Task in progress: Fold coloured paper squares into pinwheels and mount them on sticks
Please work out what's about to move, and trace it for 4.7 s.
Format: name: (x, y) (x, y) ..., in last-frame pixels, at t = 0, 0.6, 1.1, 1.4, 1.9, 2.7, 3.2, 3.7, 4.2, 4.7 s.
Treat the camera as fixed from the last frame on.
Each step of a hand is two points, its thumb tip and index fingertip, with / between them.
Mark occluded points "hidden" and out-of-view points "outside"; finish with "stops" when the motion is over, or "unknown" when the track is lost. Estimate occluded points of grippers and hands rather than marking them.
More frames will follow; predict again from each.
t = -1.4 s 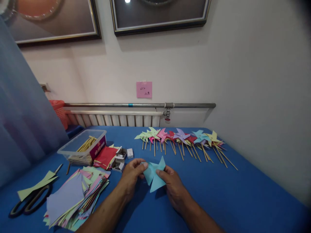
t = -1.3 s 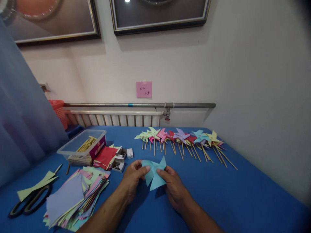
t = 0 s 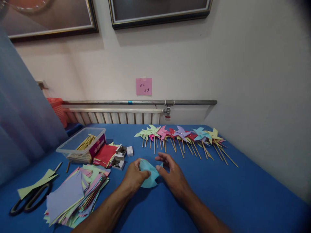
light blue paper pinwheel: (148, 173) (151, 175) (151, 174) (150, 172) (150, 173) (152, 177) (156, 172) stops
left hand: (151, 173)/(149, 166) (151, 179)/(154, 167) (153, 177)/(153, 168) (153, 175)/(152, 165) (150, 176)/(152, 168) (148, 168)/(151, 170) (149, 168)/(153, 171) stops
right hand: (155, 166)/(156, 155) (157, 178)/(150, 163) (154, 176)/(149, 163) (153, 173)/(150, 163) (152, 176)/(149, 166) (154, 177)/(154, 175) (154, 171)/(155, 167) stops

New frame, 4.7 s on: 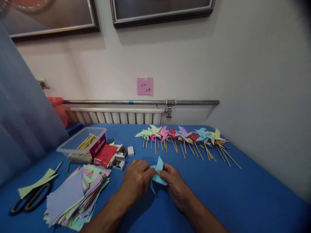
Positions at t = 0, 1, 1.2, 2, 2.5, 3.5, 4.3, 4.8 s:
left hand: (149, 169)/(154, 173) (158, 170)/(153, 166) (155, 170)/(152, 166) (154, 174)/(151, 168) (147, 163)/(146, 165) (147, 166)/(152, 169) (148, 169)/(154, 173) (149, 170)/(155, 174)

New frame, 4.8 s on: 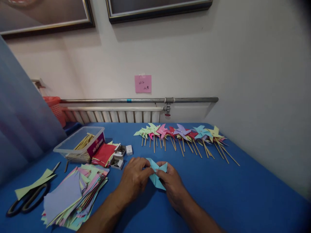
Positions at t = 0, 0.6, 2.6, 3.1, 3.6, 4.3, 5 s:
left hand: (147, 168)/(153, 172) (148, 169)/(154, 173) (154, 171)/(149, 173) (157, 171)/(151, 171) (155, 170)/(151, 170) (154, 169)/(149, 172) (152, 169)/(147, 171)
right hand: (154, 169)/(156, 166) (153, 168)/(155, 166) (151, 170)/(154, 164) (151, 169)/(154, 164) (150, 168)/(149, 165) stops

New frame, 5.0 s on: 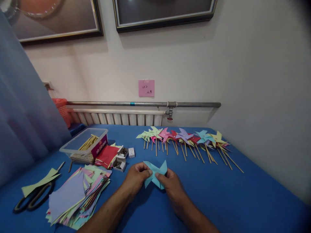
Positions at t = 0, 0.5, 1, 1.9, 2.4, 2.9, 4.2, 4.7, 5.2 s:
left hand: (155, 172)/(149, 174) (123, 156)/(123, 160) (118, 162)/(120, 163) (120, 161)/(121, 167) (120, 160)/(122, 163) (139, 173)/(140, 177) (141, 175)/(144, 177) (142, 172)/(143, 175) (142, 174)/(145, 178)
right hand: (154, 172)/(152, 169) (157, 169)/(160, 170) stops

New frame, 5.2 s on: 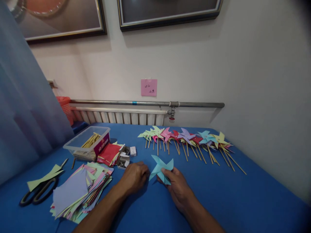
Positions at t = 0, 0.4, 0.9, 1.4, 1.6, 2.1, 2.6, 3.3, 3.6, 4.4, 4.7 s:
left hand: (144, 173)/(147, 176) (147, 170)/(148, 174) (142, 167)/(142, 170) (154, 170)/(157, 175) (152, 168)/(155, 173) (156, 171)/(156, 176) (156, 169)/(155, 175) stops
right hand: (159, 167)/(162, 169) (159, 167)/(161, 168) (159, 167)/(160, 168) (157, 168)/(157, 165) (159, 166)/(159, 164) (156, 167)/(156, 165) (156, 167)/(155, 165) (156, 168)/(156, 167) (156, 168)/(155, 167) (155, 169)/(155, 168) (155, 169)/(155, 169)

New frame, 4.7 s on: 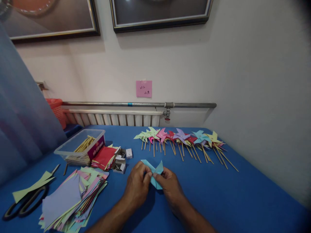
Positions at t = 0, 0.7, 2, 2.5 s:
left hand: (149, 171)/(149, 177) (149, 172)/(150, 177) (156, 174)/(149, 175) (154, 172)/(148, 176)

